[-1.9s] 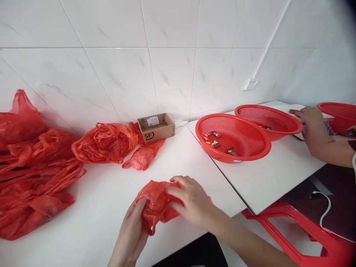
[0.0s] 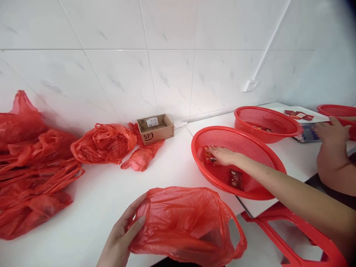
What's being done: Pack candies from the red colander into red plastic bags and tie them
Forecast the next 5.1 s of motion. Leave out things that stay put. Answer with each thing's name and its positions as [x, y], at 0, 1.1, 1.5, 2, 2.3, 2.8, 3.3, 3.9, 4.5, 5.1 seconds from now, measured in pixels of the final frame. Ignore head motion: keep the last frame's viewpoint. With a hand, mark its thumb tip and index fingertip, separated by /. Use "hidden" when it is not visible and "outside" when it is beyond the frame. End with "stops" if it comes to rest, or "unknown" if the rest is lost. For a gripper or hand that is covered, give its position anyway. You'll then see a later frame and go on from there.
red plastic bag: [186, 225] [180, 213] [179, 213] [177, 218] [175, 207] [169, 215] [176, 212] stops
red, yellow and white candy packet: [210, 156] [191, 195] stops
dark red candy packet with gold print: [236, 179] [236, 179] [224, 161] [177, 190] [160, 208] [167, 204] stops
small red candies: [207, 149] [207, 149] [207, 149] [207, 149] [207, 149] [207, 149] [208, 149] [198, 158] [173, 187] [168, 216]
left hand: [146, 211]/[147, 194] [149, 213]/[144, 190] [144, 213]/[141, 194] [143, 213]/[141, 193] [145, 213]/[140, 192] [138, 219]/[136, 198] [143, 216]/[141, 196] [142, 212]/[137, 194] [138, 218]/[131, 198] [138, 217]/[131, 197]
right hand: [216, 163]/[205, 151] [217, 164]/[208, 154] [225, 167]/[225, 164] [185, 188]/[181, 186] [170, 217]/[165, 209] [184, 215]/[173, 204] [206, 153]/[205, 145] [194, 147]/[189, 157] [172, 177]/[170, 191] [200, 150]/[198, 147]

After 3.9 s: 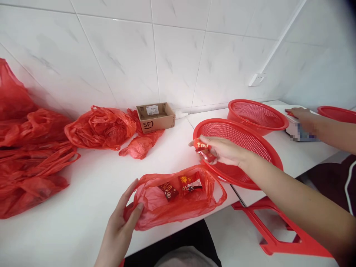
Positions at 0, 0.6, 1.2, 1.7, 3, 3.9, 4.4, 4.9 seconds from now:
red plastic bag: [175, 199] [174, 201] [174, 198] [173, 199] [171, 199] [172, 203] [170, 205] [164, 215]
small red candies: [202, 148] [176, 175] [170, 203] [170, 203] [170, 203] [170, 203] hidden hidden
dark red and white candy packet: [223, 146] [223, 146] [223, 146] [210, 150] [213, 140] [174, 196] hidden hidden
left hand: [143, 199]/[137, 181] [139, 203]/[131, 185] [138, 203]/[131, 184] [140, 200]/[130, 183] [138, 201]/[129, 184] [126, 219]/[126, 220] [70, 152]/[74, 150] [161, 169]/[160, 130]
right hand: [199, 137]/[192, 147] [175, 165]/[172, 179] [204, 140]/[200, 138] [207, 153]/[207, 152] [217, 144]/[213, 139] [222, 191]/[218, 181] [238, 110]/[238, 101] [171, 131]/[173, 119]

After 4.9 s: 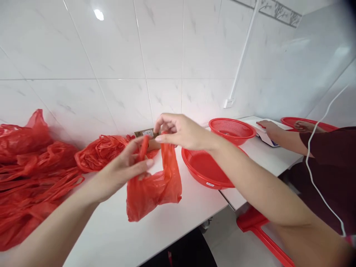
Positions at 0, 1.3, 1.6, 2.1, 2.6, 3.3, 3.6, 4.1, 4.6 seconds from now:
red plastic bag: [154, 187] [154, 186] [155, 189] [147, 194] [153, 189] [154, 184] [156, 185] [158, 187] [163, 190]
left hand: [152, 162]/[152, 143] [142, 173]/[150, 171] [140, 171]/[153, 166] [135, 178]/[142, 158] [127, 202]/[135, 202] [138, 177]/[141, 181] [141, 173]/[144, 177] [153, 175]/[151, 176] [147, 182]/[149, 190]
right hand: [155, 141]/[156, 136] [156, 157]/[149, 153] [152, 171]/[144, 167] [152, 162]/[149, 164] [169, 157]/[170, 165] [167, 165]/[166, 166] [169, 165]/[169, 165] [161, 169]/[164, 167] [174, 160]/[171, 161]

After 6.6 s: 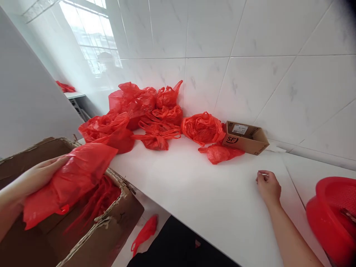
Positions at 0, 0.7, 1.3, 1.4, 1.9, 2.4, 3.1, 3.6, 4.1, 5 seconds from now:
red plastic bag: [126, 160] [151, 148] [147, 147] stops
red plastic bag: [217, 154] [217, 154] [217, 154] [219, 152] [226, 169] [248, 171] [238, 172] [234, 172] [252, 190] [242, 215]
right hand: [259, 174]/[259, 173] [259, 172]/[258, 172] [260, 171]/[258, 172] [260, 171]/[258, 171] [242, 169]/[234, 168] [272, 167]/[264, 168] [261, 171]/[257, 174] [277, 175]/[268, 169] [249, 183]/[239, 180] outside

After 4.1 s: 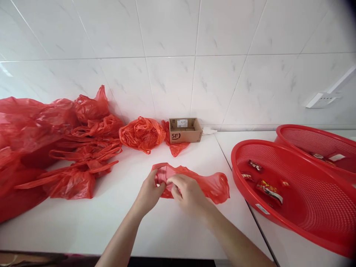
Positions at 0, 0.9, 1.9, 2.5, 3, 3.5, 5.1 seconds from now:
red plastic bag: [192, 183] [187, 214] [181, 207] [184, 211] [184, 211] [184, 209] [182, 206]
red, yellow and white candy packet: [270, 191] [267, 189] [197, 198] stops
red candy packet with gold print: [246, 177] [246, 177] [246, 177] [251, 181] [231, 178] [178, 205] [178, 205]
left hand: [163, 184]/[167, 168] [152, 192]/[158, 180] [158, 201]/[160, 182] [148, 216]/[149, 193] [150, 223]/[152, 198] [158, 217]/[154, 189] [160, 211]/[153, 185]
right hand: [180, 184]/[170, 186] [262, 191]/[257, 174] [218, 212]/[203, 190] [249, 186]/[244, 180] [232, 177]/[222, 171] [217, 165]/[208, 162] unknown

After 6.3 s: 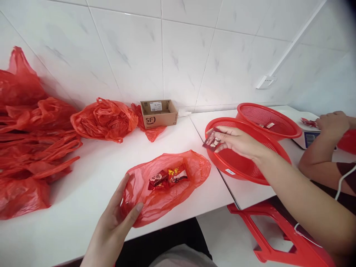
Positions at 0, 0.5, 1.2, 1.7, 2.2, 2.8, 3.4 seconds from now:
red plastic bag: [165, 185] [162, 188] [161, 186] [160, 188] [163, 190] [149, 207] [145, 178]
dark red and white candy packet: [212, 141] [151, 185] [151, 185] [151, 185] [151, 185] [151, 185] hidden
small red and gold candy: [242, 148] [242, 148] [226, 142] [160, 179] hidden hidden hidden
left hand: [139, 198]/[128, 174] [136, 201]/[124, 177] [135, 199]/[121, 176] [132, 201]/[119, 178] [125, 220]/[127, 216] [89, 188]/[95, 185] [41, 153]/[66, 134]
right hand: [212, 136]/[207, 137] [182, 145]/[176, 145] [223, 148]/[222, 145] [168, 171]/[157, 161] [201, 170]/[197, 160] [184, 172]/[181, 159] [205, 124]/[201, 117]

